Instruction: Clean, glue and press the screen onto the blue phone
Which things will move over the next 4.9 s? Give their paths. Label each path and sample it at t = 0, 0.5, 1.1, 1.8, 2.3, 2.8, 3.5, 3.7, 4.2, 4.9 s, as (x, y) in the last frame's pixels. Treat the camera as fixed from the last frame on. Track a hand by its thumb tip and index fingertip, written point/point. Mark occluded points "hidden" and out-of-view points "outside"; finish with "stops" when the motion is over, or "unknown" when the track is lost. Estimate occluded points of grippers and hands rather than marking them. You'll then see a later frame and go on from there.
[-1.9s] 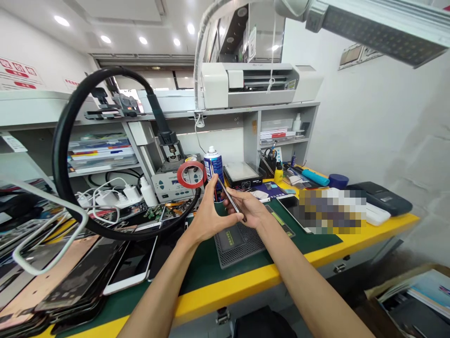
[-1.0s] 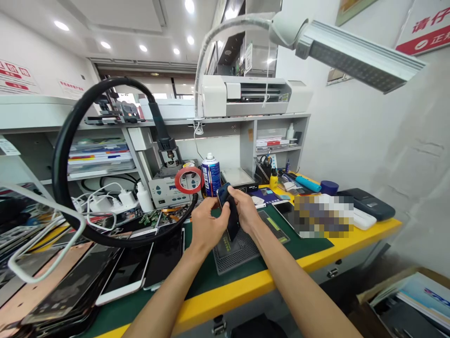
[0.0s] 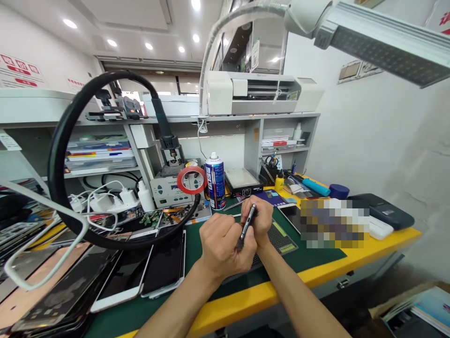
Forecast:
blue phone: (246, 226) (245, 228) (241, 225) (231, 209) (218, 205) (234, 198) (239, 202) (239, 201) (237, 201) (234, 204)
left hand: (246, 227)/(239, 248) (246, 228)/(238, 249) (246, 220)/(236, 242) (227, 197)/(229, 198) (193, 183)/(197, 191) (208, 191)/(213, 189) (203, 199)/(214, 200) (204, 200)/(214, 201) (211, 201)/(216, 200) (210, 207)/(212, 204)
right hand: (250, 199)/(248, 217) (256, 201)/(251, 219) (257, 204)/(259, 222) (238, 205)/(233, 201) (225, 203)/(229, 201) (242, 195)/(247, 190) (252, 205)/(250, 202) (251, 206)/(249, 202) (249, 204)/(248, 199) (245, 205)/(245, 200)

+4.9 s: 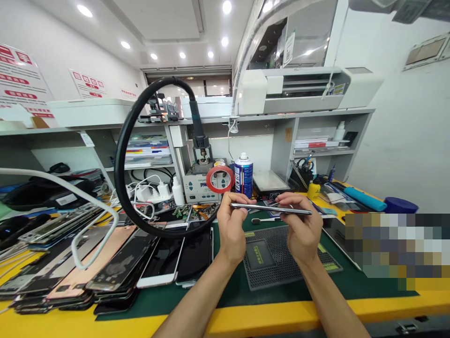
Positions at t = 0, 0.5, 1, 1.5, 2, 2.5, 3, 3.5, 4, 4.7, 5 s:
blue phone: (271, 208) (269, 210) (268, 207) (267, 209) (265, 206) (264, 207) (264, 217) (250, 217) (238, 212) (235, 221) (241, 224)
left hand: (244, 208)/(246, 205) (242, 211)/(245, 207) (245, 204)/(246, 205) (242, 206)/(245, 205) (241, 205)/(245, 205) (237, 195)/(239, 206) (255, 202)/(256, 203) (256, 202)/(263, 210) (239, 194)/(252, 204) (237, 201)/(244, 211) (243, 204)/(251, 214)
right hand: (282, 210)/(282, 205) (281, 212)/(281, 207) (282, 209)/(282, 204) (268, 211)/(292, 196) (276, 207)/(287, 207) (292, 202)/(283, 207) (295, 193)/(288, 211) (273, 201)/(275, 199) (259, 223)/(262, 217) (261, 220)/(262, 215) (287, 202)/(289, 197)

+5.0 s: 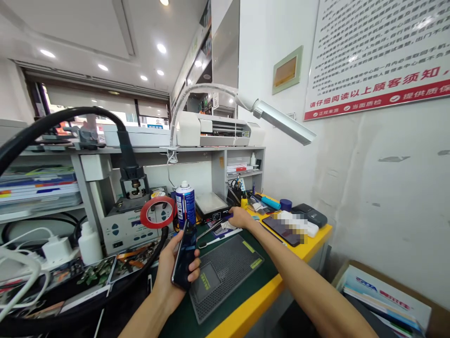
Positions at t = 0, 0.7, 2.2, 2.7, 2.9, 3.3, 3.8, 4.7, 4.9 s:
blue phone: (185, 255) (187, 258) (188, 259) (190, 266) (189, 266) (191, 267) (199, 263) (194, 260) (195, 261)
small white wipe: hidden hidden (191, 207) (190, 247) (186, 256) (191, 251) (202, 224) (195, 233) (209, 228)
left hand: (186, 233)/(195, 241) (189, 232)/(200, 244) (189, 238)/(201, 247) (194, 242)/(197, 253) (195, 242)/(194, 258) (197, 243)/(197, 256) (202, 245)/(201, 257) (196, 235)/(206, 243) (198, 238)/(214, 249)
right hand: (226, 220)/(227, 214) (193, 184)/(196, 178) (190, 202)/(189, 209) (186, 242)/(188, 248) (184, 260)/(188, 263) (186, 250)/(191, 251) (200, 219)/(205, 223) (191, 227)/(198, 230) (206, 226)/(212, 228)

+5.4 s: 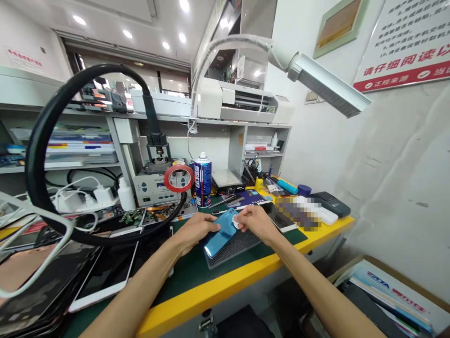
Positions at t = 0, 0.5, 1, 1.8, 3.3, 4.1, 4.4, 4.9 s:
left hand: (225, 224)/(222, 225) (223, 226)/(226, 225) (214, 226)/(217, 226) (208, 254)/(213, 225) (206, 255)/(206, 227) (207, 254)/(209, 226) (206, 255)/(209, 226) (207, 256)/(208, 236)
right hand: (234, 217)/(239, 220) (236, 225)/(236, 225) (232, 245)/(231, 229) (225, 247)/(231, 228) (222, 249)/(227, 227) (230, 244)/(233, 228) (229, 236)/(232, 222) (231, 238)/(234, 222)

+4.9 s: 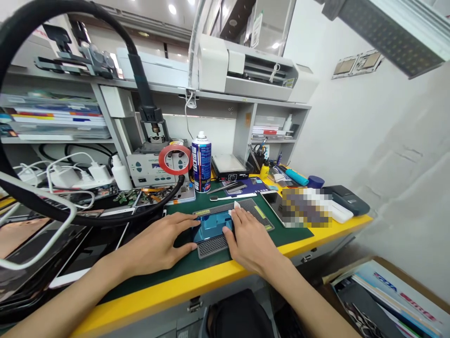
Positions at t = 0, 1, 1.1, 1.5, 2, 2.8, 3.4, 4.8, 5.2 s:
small white wipe: (235, 208) (231, 204) (234, 205) (212, 210) (225, 215) (212, 227) (236, 219) (239, 219) (218, 224)
left hand: (197, 245)/(202, 223) (197, 244)/(204, 222) (196, 244)/(204, 222) (195, 245)/(203, 223) (193, 245)/(202, 213) (190, 244)/(200, 220) (195, 244)/(202, 227) (185, 244)/(198, 219) (176, 235)/(195, 217)
right hand: (226, 228)/(232, 211) (217, 220)/(227, 205) (223, 221)/(230, 206) (198, 237)/(207, 214) (209, 247)/(221, 218) (196, 276)/(207, 234) (226, 257)/(230, 226) (233, 249)/(236, 224) (203, 264)/(208, 235)

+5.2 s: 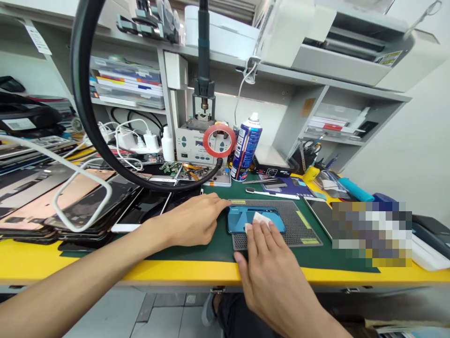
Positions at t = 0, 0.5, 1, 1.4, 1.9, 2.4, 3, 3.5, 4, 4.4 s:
small white wipe: (259, 221) (238, 202) (240, 206) (274, 223) (279, 212) (266, 205) (236, 216) (282, 225) (270, 204) (241, 203)
left hand: (215, 219)/(233, 205) (210, 218)/(231, 202) (216, 209)/(230, 200) (217, 211)/(232, 208) (236, 228)/(236, 208) (231, 231)/(234, 198) (225, 231)/(235, 199) (228, 237)/(237, 201) (229, 235)/(236, 201) (211, 217)/(230, 199)
right hand: (239, 257)/(245, 228) (213, 230)/(226, 204) (214, 231)/(229, 206) (251, 253)/(260, 225) (261, 228)/(270, 209) (235, 220)/(249, 202) (211, 252)/(222, 220) (264, 254)/(270, 226) (251, 224)/(261, 204) (215, 227)/(225, 203)

